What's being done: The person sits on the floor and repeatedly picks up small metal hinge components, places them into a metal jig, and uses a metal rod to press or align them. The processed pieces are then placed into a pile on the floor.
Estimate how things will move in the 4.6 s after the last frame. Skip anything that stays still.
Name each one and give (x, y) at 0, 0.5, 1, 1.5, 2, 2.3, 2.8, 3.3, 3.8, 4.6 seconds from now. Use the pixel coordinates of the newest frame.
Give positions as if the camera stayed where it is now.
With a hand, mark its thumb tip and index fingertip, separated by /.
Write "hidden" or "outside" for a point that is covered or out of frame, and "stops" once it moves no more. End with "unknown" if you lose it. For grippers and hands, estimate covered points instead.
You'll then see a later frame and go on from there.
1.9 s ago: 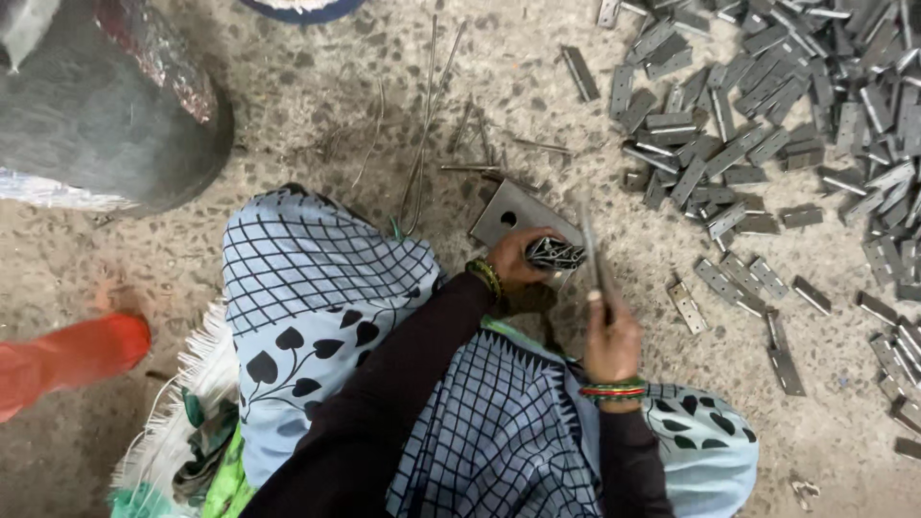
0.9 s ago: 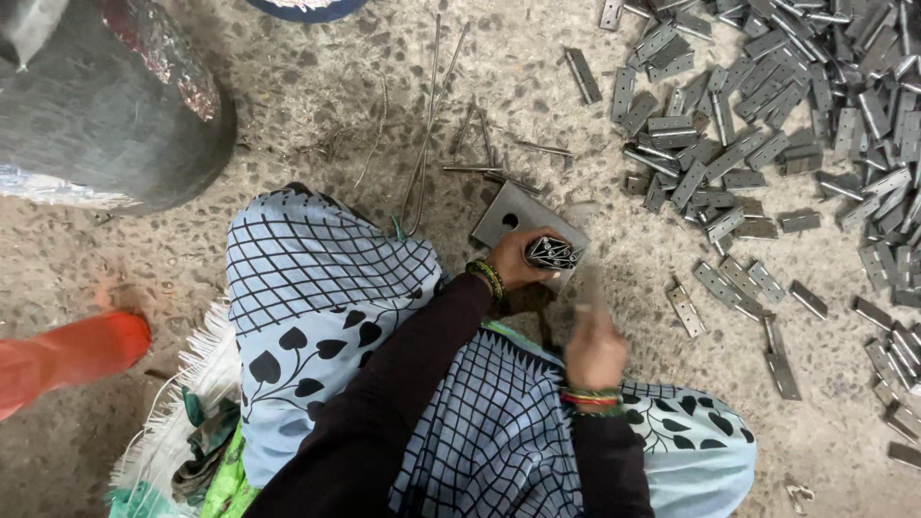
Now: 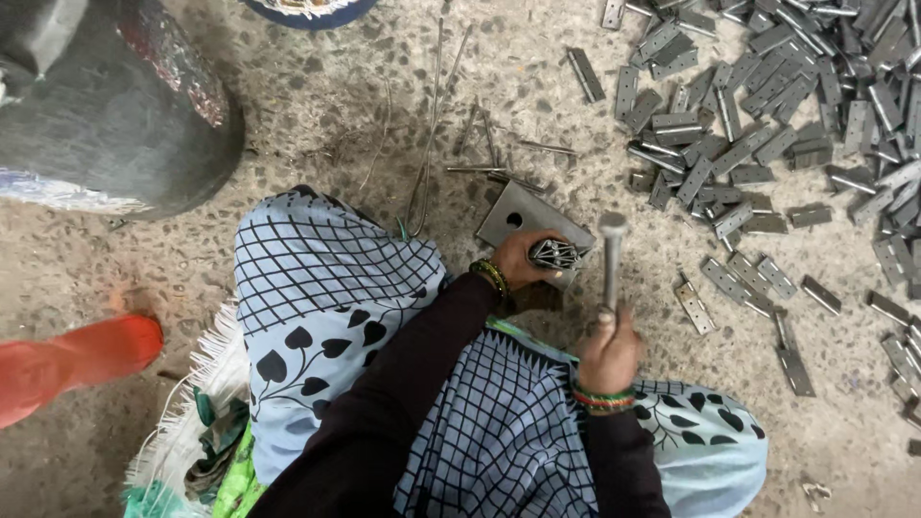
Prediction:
metal striking rod: (610, 269) (579, 258) (641, 278) (648, 294) stops
stack of metal hinges: (554, 255) (547, 242) (440, 150) hidden hidden hidden hidden hidden hidden hidden
stack of metal hinges: hidden hidden hidden (759, 290) (736, 216) (585, 253) (553, 252) (560, 249) (549, 239) (530, 250)
metal hinge: hidden hidden hidden hidden hidden hidden hidden hidden (738, 220) (590, 236)
left hand: (557, 272)/(564, 242) (561, 262)/(556, 228) (434, 164)/(427, 139) outside (551, 258)/(544, 235) (544, 251)/(527, 231) (550, 249)/(537, 235) (548, 234)/(560, 232) (547, 219)/(553, 221) (552, 236)/(543, 231)
right hand: (601, 306)/(600, 303) (587, 299)/(591, 299) (665, 295)/(668, 294) (722, 290)/(727, 288) (721, 243)/(759, 232) (585, 274)/(600, 252) (564, 269)/(565, 267) (584, 256)/(576, 259) (708, 233)/(737, 239) (592, 255)/(595, 251)

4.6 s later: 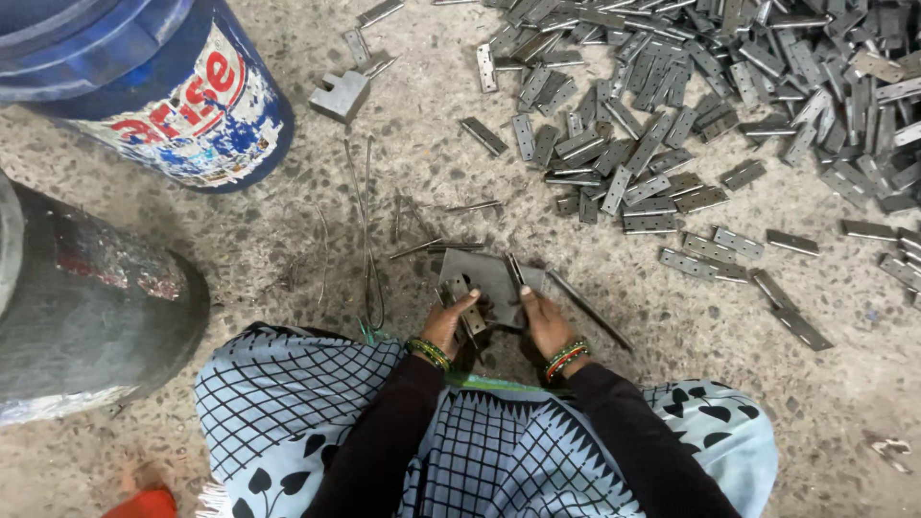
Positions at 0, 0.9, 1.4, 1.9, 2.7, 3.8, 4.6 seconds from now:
stack of metal hinges: (463, 309) (461, 306) (460, 296) (461, 307) (462, 302) (454, 300) (448, 293)
metal hinge: (517, 276) (496, 290) hidden hidden hidden hidden hidden
metal hinge: hidden hidden hidden (612, 240) (544, 253) hidden hidden
metal hinge: hidden hidden hidden hidden hidden (550, 237) (470, 288)
left hand: (475, 291)/(476, 286) (474, 292)/(463, 280) (470, 290)/(471, 289) (469, 291)/(471, 288) (475, 295)/(472, 300) (469, 290)/(471, 294) (471, 289)/(449, 308)
right hand: (521, 293)/(530, 286) (512, 288)/(511, 285) (645, 260)/(648, 240) (616, 244)/(625, 242) (542, 270)/(544, 257) (548, 247)/(553, 220) (487, 305)/(491, 297)

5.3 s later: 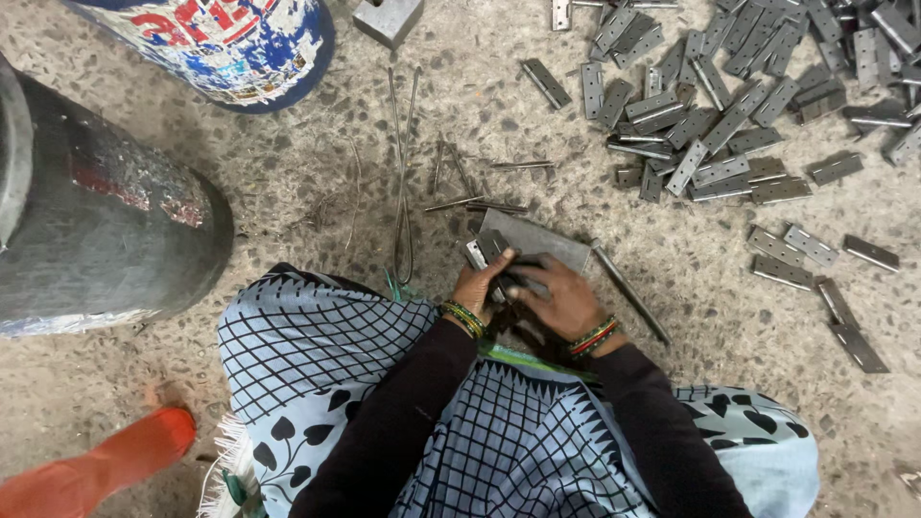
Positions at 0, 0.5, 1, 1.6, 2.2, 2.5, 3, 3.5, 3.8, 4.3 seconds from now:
stack of metal hinges: (488, 265) (487, 267) (488, 281) (491, 288) (490, 282) (493, 281) (486, 276) (477, 272) (487, 281) (483, 280)
metal hinge: hidden (645, 183) (638, 235) (529, 276) (539, 283) (557, 267) (532, 297) hidden hidden hidden
left hand: (506, 253)/(509, 257) (512, 261)/(515, 259) (516, 266)/(507, 269) (525, 278)/(518, 267) (524, 271)/(506, 276) (520, 266)/(496, 262) (524, 271)/(515, 271) (518, 265)/(510, 257) (522, 264)/(512, 265) (522, 266)/(511, 254)
right hand: (518, 287)/(514, 269) (639, 215)/(665, 191) (628, 272)/(626, 253) (538, 302)/(543, 291) (554, 294)/(551, 290) (567, 281)/(571, 279) (542, 294)/(545, 285) (616, 325)/(596, 300) (631, 322)/(607, 294) (649, 301)/(618, 282)

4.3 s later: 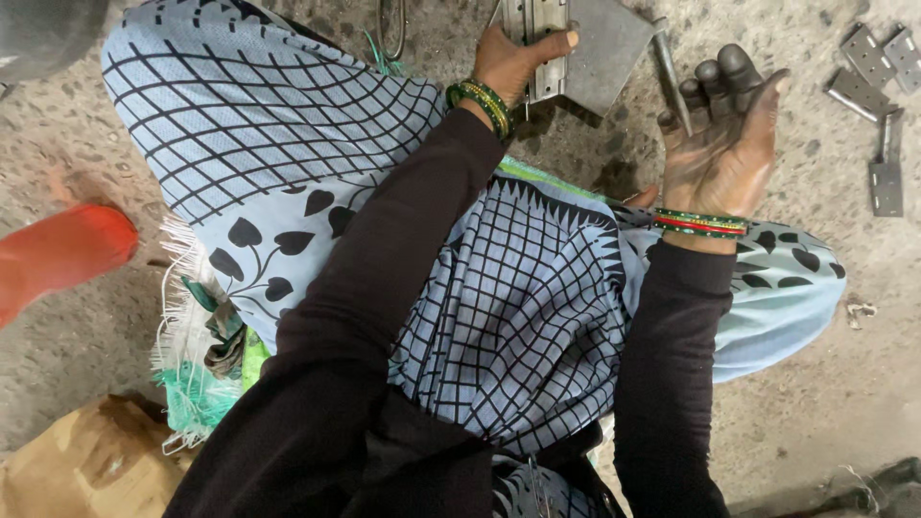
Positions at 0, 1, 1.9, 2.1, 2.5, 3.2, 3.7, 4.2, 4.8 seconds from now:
stack of metal hinges: (535, 43) hidden (581, 41) stops
right hand: (785, 89)/(732, 65) (784, 96)/(754, 73) (811, 100)/(795, 72) (827, 85)/(805, 58) (828, 91)/(815, 49) (849, 90)/(829, 55) outside (909, 37)/(885, 48) (826, 33)/(796, 16)

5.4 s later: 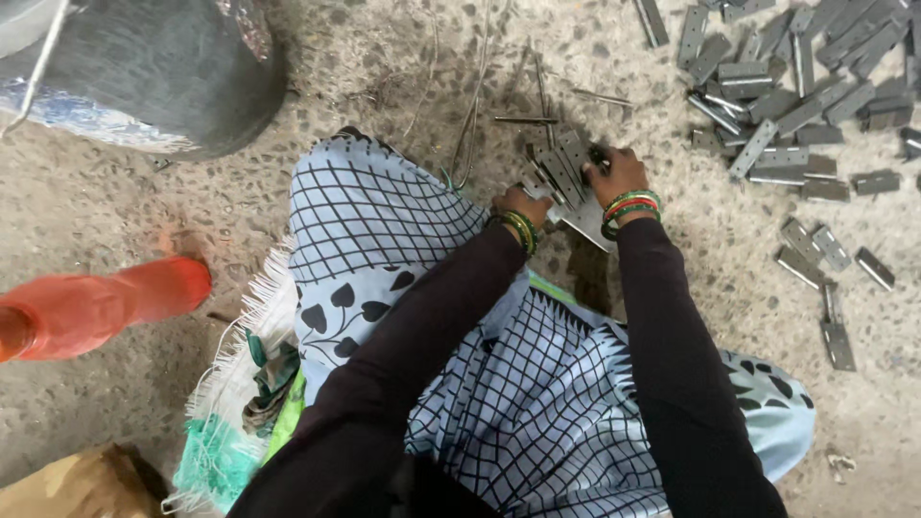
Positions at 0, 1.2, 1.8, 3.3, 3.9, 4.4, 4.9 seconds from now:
metal striking rod: (800, 304) (800, 304) (800, 304) hidden hidden (665, 180) (619, 192)
stack of metal hinges: (561, 173) (589, 160) (626, 169) (623, 185) (626, 184) (623, 186) (627, 192)
left hand: (551, 201)/(514, 192) (595, 192)/(558, 158) (609, 196)/(602, 163) (617, 211)/(628, 183) stops
right hand: (588, 167)/(601, 147) (594, 207)/(602, 185) (607, 203)/(633, 182) (901, 243)/(878, 230) (853, 265)/(825, 236) (673, 257)/(656, 271) (620, 243)/(621, 249)

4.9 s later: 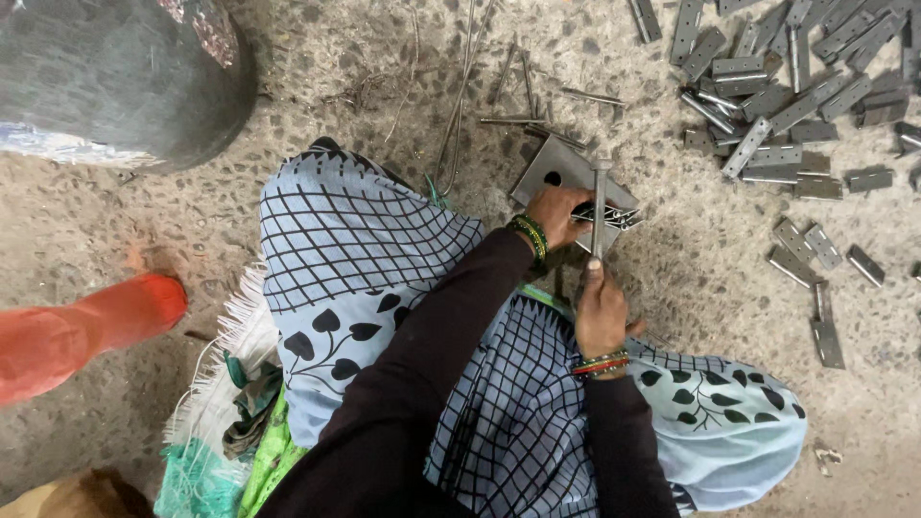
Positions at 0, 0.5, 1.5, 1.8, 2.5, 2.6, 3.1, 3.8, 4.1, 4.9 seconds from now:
metal striking rod: (599, 216) (652, 214) (671, 210) (641, 230) (640, 322) stops
stack of metal hinges: (607, 216) (598, 213) (592, 195) (579, 191) outside hidden hidden hidden hidden hidden
long bent wire hook: (459, 101) (459, 101) (459, 101) (459, 101) (459, 101) (459, 101) (432, 99) (744, 116) (864, 84) (787, 194)
left hand: (595, 226)/(604, 197) (595, 227)/(603, 200) (596, 217)/(586, 189) (585, 194)/(578, 178) unknown
right hand: (602, 263)/(603, 266) (622, 267)/(617, 260) (666, 262)/(650, 279) (631, 257)/(634, 273) (655, 273)/(658, 261) (654, 273)/(657, 260) (614, 278)/(621, 268) (606, 278)/(609, 258) (605, 269)/(605, 248) (575, 265)/(572, 251)

